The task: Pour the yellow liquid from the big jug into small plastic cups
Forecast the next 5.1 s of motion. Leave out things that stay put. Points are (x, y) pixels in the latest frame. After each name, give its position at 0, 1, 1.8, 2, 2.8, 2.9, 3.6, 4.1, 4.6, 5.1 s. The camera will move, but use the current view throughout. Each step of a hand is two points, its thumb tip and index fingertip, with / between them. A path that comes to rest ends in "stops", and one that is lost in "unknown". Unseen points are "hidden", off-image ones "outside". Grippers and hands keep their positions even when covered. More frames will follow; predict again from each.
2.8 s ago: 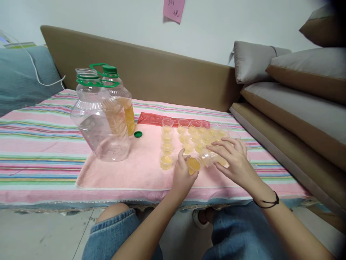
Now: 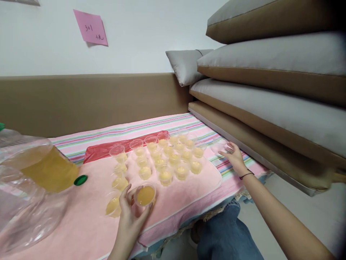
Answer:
small clear plastic cup: (145, 196) (145, 201) (146, 203) (145, 204) (145, 204) (145, 204) (146, 202) stops
small clear plastic cup: (223, 150) hidden (214, 154) (214, 154) (214, 154) (214, 154) (214, 154) (214, 154) hidden hidden
small clear plastic cup: (196, 165) (203, 167) (178, 186) (174, 185) (173, 183) (173, 183) (188, 184) (205, 166) (202, 162) (198, 159)
left hand: (149, 201)/(132, 185) (149, 204)/(133, 187) (151, 208)/(134, 188) (152, 207)/(134, 188) (152, 208)/(134, 188) (151, 209)/(134, 188) (152, 208)/(135, 186) (152, 205)/(134, 187) (152, 200)/(132, 185) (153, 201)/(132, 185)
right hand: (219, 151)/(227, 143) (199, 171)/(205, 161) (164, 203)/(165, 183) (162, 203)/(160, 184) (162, 199)/(158, 182) (162, 199)/(159, 183) (170, 200)/(180, 180) (194, 176)/(199, 160) (195, 169)/(194, 157) (195, 165)/(188, 155)

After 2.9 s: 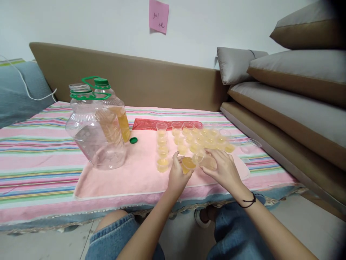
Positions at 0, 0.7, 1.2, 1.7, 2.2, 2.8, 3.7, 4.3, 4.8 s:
small clear plastic cup: (205, 160) (220, 164) (236, 156) (232, 152) (229, 149) (228, 146) (224, 143) (230, 146) (237, 148)
right hand: (203, 164)/(204, 152) (214, 165)/(220, 155) (231, 157)/(237, 147) (231, 153)/(232, 143) (232, 150)/(228, 140) (234, 148)/(228, 139) (233, 144)/(220, 140) (234, 147)/(228, 138) (234, 150)/(234, 139)

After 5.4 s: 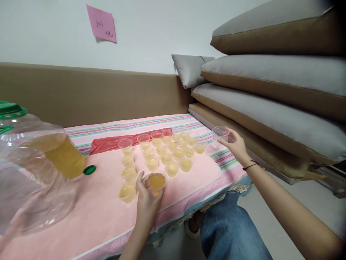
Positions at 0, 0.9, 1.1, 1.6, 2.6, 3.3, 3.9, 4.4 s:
small clear plastic cup: (221, 135) (218, 140) stops
right hand: (217, 140)/(223, 129) (219, 140)/(227, 133) (229, 137)/(230, 132) (222, 136)/(222, 132) (185, 168)/(187, 156) (185, 168)/(186, 155) (186, 166)/(184, 151) (187, 166)/(184, 151)

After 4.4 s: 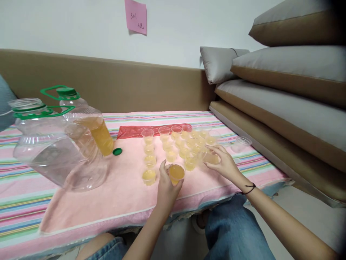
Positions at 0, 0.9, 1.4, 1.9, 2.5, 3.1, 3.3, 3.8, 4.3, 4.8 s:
small clear plastic cup: (176, 174) (176, 175) (177, 174) (177, 175) (176, 174) (176, 174) (176, 173) (176, 171) (175, 168) (174, 167)
small clear plastic cup: (209, 157) (203, 154) (196, 154) (198, 150) (202, 152) (210, 154) (212, 153) (256, 129) (251, 132) (245, 138)
left hand: (180, 178)/(166, 161) (181, 178)/(166, 161) (181, 178)/(166, 161) (181, 178)/(167, 160) (181, 177)/(167, 160) (181, 177)/(166, 160) (181, 176)/(166, 160) (181, 173)/(163, 157) (182, 171)/(160, 156) (182, 171)/(159, 156)
right hand: (206, 161)/(205, 146) (206, 158)/(200, 145) (206, 152)/(192, 151) (205, 149)/(192, 146) (207, 156)/(200, 144) (209, 159)/(207, 144) (210, 158)/(209, 144) (245, 135)/(253, 130) (243, 134)/(248, 132) (248, 132)/(255, 127)

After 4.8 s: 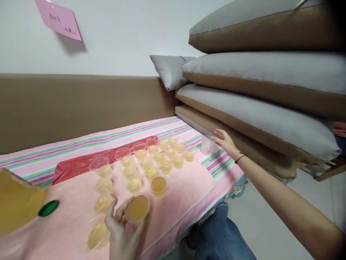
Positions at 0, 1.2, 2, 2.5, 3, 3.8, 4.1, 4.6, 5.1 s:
left hand: (148, 212)/(115, 199) (145, 212)/(121, 200) (146, 210)/(123, 197) stops
right hand: (211, 137)/(215, 130) (188, 160)/(190, 150) (189, 160)/(191, 146) (192, 156)/(191, 145) (193, 155)/(189, 145) (192, 153)/(186, 144) (192, 151)/(181, 145) (189, 150)/(177, 149) (195, 153)/(187, 144)

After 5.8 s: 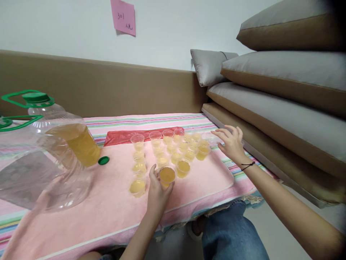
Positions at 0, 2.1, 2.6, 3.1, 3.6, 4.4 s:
small clear plastic cup: (215, 139) (241, 135) (238, 138) (234, 142) stops
right hand: (221, 141)/(212, 132) (238, 135)/(242, 131) unknown

